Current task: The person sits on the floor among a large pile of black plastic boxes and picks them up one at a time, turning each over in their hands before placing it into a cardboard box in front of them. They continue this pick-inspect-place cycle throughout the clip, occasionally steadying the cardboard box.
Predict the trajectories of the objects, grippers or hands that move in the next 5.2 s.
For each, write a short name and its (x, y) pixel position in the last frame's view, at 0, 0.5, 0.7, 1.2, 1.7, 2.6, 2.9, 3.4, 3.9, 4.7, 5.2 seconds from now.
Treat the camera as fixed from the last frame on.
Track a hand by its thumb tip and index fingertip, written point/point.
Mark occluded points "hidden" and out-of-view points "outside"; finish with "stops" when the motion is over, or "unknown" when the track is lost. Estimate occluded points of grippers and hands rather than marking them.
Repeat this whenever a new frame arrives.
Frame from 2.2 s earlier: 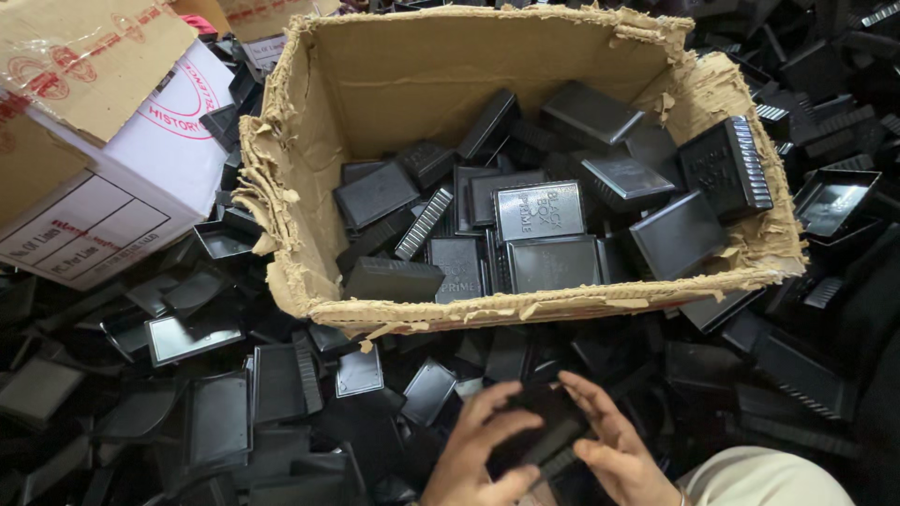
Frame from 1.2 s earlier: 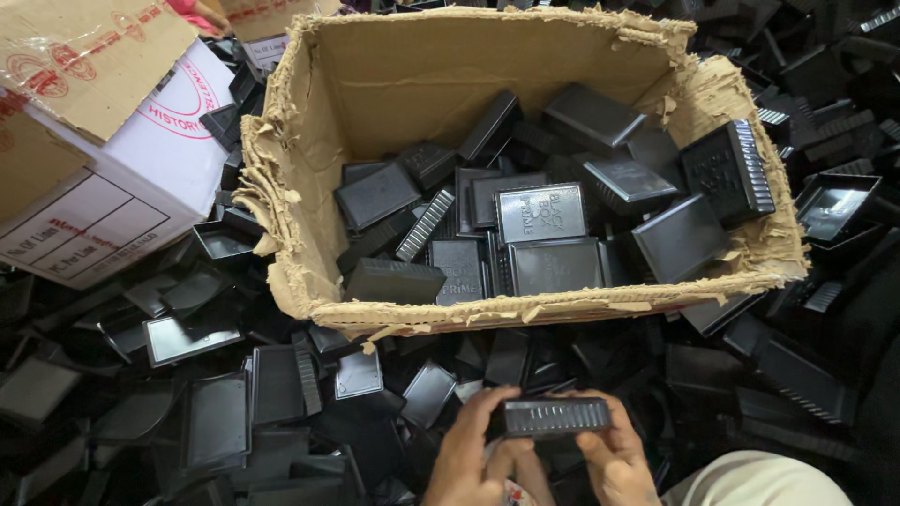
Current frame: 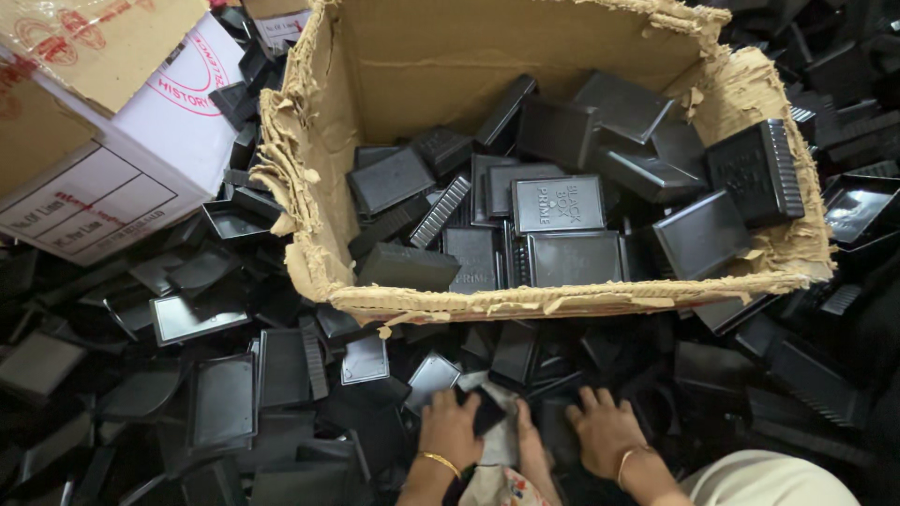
black plastic box: (565, 426) (556, 420) (552, 418) (550, 409) (557, 418) (655, 136) stops
black plastic box: hidden hidden hidden hidden hidden (578, 426) (579, 435) (561, 418) (568, 419) (584, 419) (454, 173)
left hand: (477, 441)/(475, 397) (468, 394)/(458, 351) (472, 416)/(477, 382) (538, 452)/(533, 404) (535, 442)/(523, 403) (479, 450)/(470, 382) (478, 419)/(446, 362) (561, 460)/(535, 402) (571, 483)/(567, 405) (565, 456)/(553, 393) (494, 452)/(515, 404)
right hand: (590, 447)/(576, 410) (570, 458)/(558, 391) (570, 449)/(568, 370) (578, 449)/(573, 365) (567, 434)/(553, 396) (621, 500)/(579, 451) (631, 499)/(595, 432) (597, 454)/(602, 351) (606, 455)/(616, 348) (601, 436)/(594, 394) (564, 498)/(542, 427)

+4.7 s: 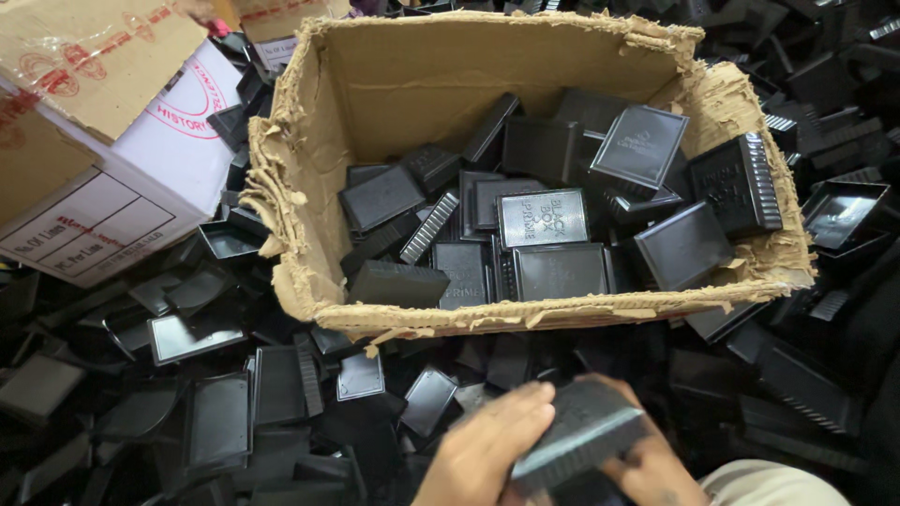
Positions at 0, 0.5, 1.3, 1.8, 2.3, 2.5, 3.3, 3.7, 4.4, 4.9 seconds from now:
black plastic box: (577, 433) (442, 190) (442, 190) (442, 190) (442, 190) (442, 190) (442, 190) hidden hidden hidden
black plastic box: hidden (577, 440) (548, 441) (539, 437) (546, 432) (543, 433) (557, 444) (454, 137) (430, 214) (430, 214)
black plastic box: hidden hidden hidden hidden hidden hidden hidden hidden (605, 387) (625, 378)
left hand: (556, 472)/(543, 407) (491, 467)/(510, 418) (473, 425)/(445, 392) (514, 488)/(507, 443) (524, 480)/(513, 438) (516, 486)/(519, 444) (508, 456)/(516, 415) (449, 324)/(459, 298) (470, 490)/(487, 462) (558, 447)/(549, 418)
right hand: (601, 449)/(593, 406) outside/(543, 440) (560, 480)/(557, 385) (569, 486)/(579, 378) (575, 481)/(579, 386) (571, 479)/(581, 387) (577, 457)/(571, 413) (584, 483)/(554, 435) (590, 416)/(613, 351) (613, 391)/(647, 350)

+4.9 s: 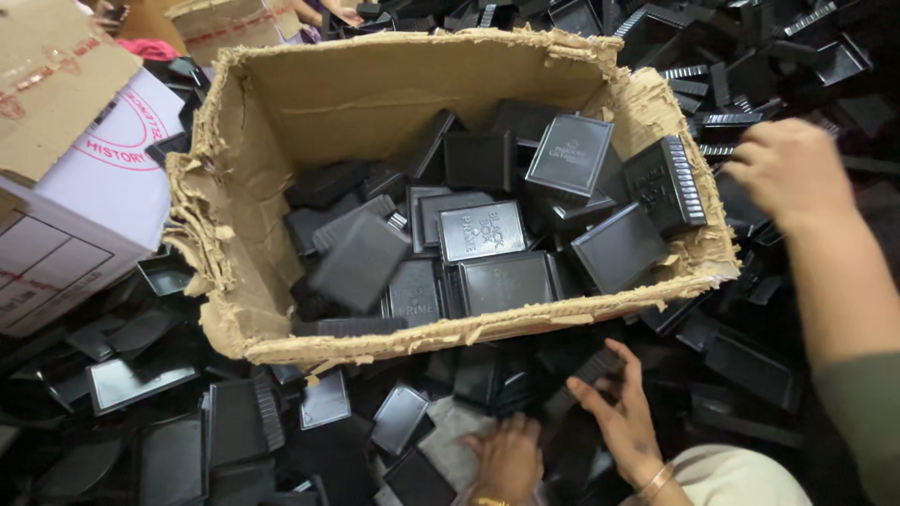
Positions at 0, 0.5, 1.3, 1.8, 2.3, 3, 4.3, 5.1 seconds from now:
black plastic box: (593, 372) (520, 417) (519, 438) (422, 185) (352, 188) stops
black plastic box: hidden hidden hidden hidden (535, 445) (500, 446) (518, 418) (396, 274)
left hand: (532, 448)/(523, 420) (517, 454)/(505, 405) (508, 462)/(496, 422) (377, 353)/(364, 292) (461, 504)/(467, 487) (493, 490)/(472, 425) (489, 461)/(480, 421) (328, 300)/(320, 254)
right hand: (577, 387)/(607, 343) (538, 433)/(533, 375) (534, 438)/(528, 393) (661, 67)/(598, 103) (569, 368)/(557, 334) (533, 465)/(527, 373) (545, 425)/(524, 394) (515, 467)/(502, 414)

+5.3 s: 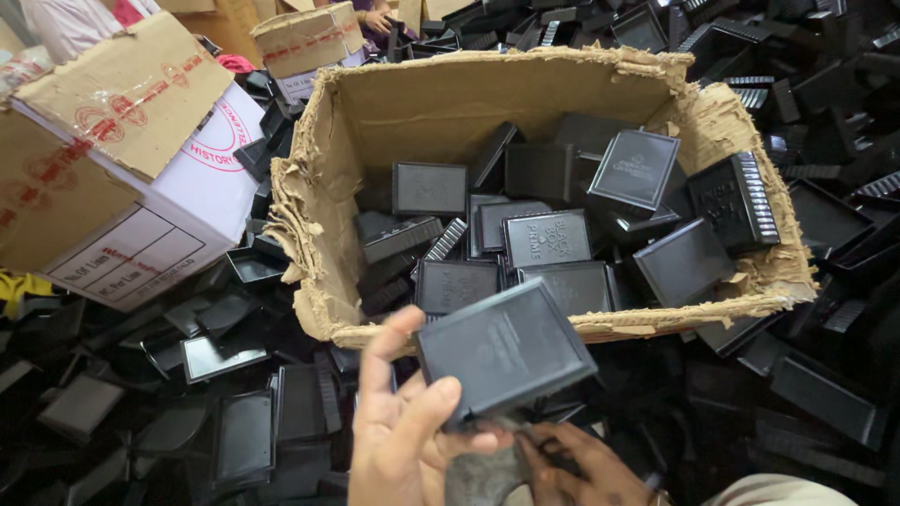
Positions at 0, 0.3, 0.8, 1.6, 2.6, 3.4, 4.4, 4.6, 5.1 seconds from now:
black plastic box: (503, 349) (547, 417) outside outside hidden hidden hidden hidden hidden
black plastic box: hidden hidden hidden hidden (639, 399) (555, 451) (575, 451) (486, 169) (457, 196)
left hand: (447, 382)/(413, 307) (498, 450)/(474, 397) outside/(571, 505) outside outside (561, 496)/(541, 439) (560, 462)/(556, 416) (482, 313)/(459, 270) (486, 421)/(480, 374)
right hand: (548, 478)/(533, 443) (561, 477)/(550, 407) outside/(538, 459) (512, 448)/(496, 408) (569, 445)/(557, 387) (603, 474)/(581, 403) (598, 438)/(593, 395) (835, 160)/(788, 106) (720, 242)/(710, 167)

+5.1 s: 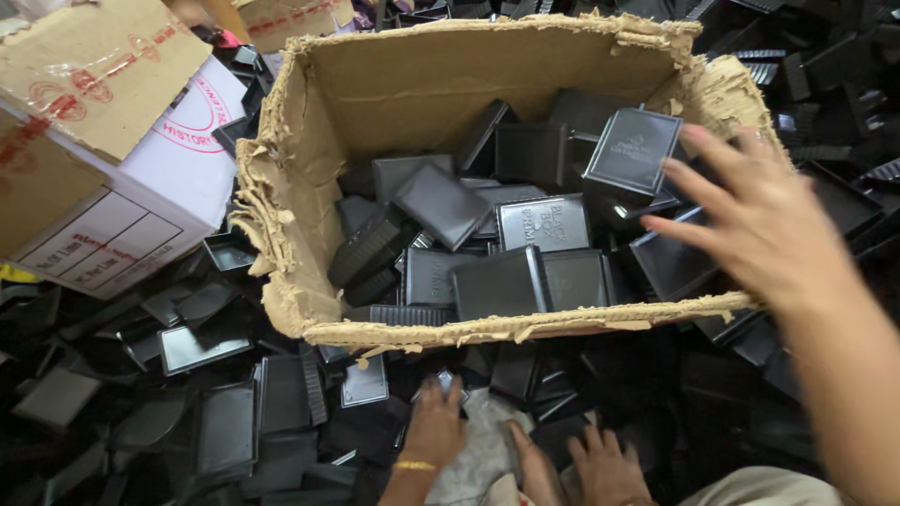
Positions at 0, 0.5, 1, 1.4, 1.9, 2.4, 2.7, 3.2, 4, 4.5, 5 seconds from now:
black plastic box: hidden hidden (548, 449) (542, 438) (543, 447) (543, 451) (558, 436) (553, 431) hidden hidden hidden
black plastic box: hidden hidden hidden hidden hidden hidden hidden hidden hidden (534, 449) (556, 450)
left hand: (461, 424)/(456, 377) (459, 451)/(453, 406) (511, 467)/(508, 429) (536, 488)/(529, 434) (536, 497)/(539, 442) (541, 496)/(544, 447) (532, 461)/(516, 424) (526, 470)/(500, 412) (509, 492)/(527, 454) outside/(505, 422) (546, 503)/(545, 439)
right hand: (681, 251)/(672, 176) (502, 393)/(505, 370) (580, 458)/(567, 421) (571, 455)/(577, 392) (579, 462)/(578, 400) (578, 474)/(562, 423) (631, 365)/(592, 360) (616, 347)/(572, 348) (563, 477)/(556, 439) (573, 448)/(553, 420) (579, 465)/(585, 397)

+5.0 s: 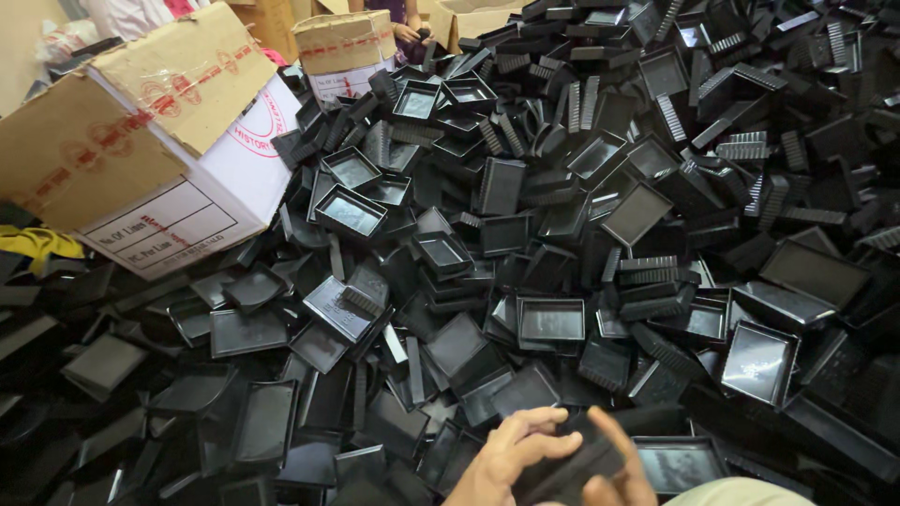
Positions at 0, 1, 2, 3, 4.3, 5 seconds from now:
torn brown cardboard box: (566, 209) (566, 209) (566, 209) (566, 209) (502, 234) (513, 173)
black plastic box: (550, 320) (547, 331) (540, 422) (426, 370) (534, 205) hidden
left hand: (566, 501)/(568, 441) (465, 371)/(458, 349) (540, 454)/(511, 410) (414, 385)/(411, 370) (445, 393)/(435, 388) (451, 389)/(454, 367)
right hand: (587, 482)/(596, 419) (556, 359)/(557, 337) (559, 474)/(574, 383) (668, 327)/(585, 340) (535, 398)/(551, 284) (566, 284)/(583, 230)

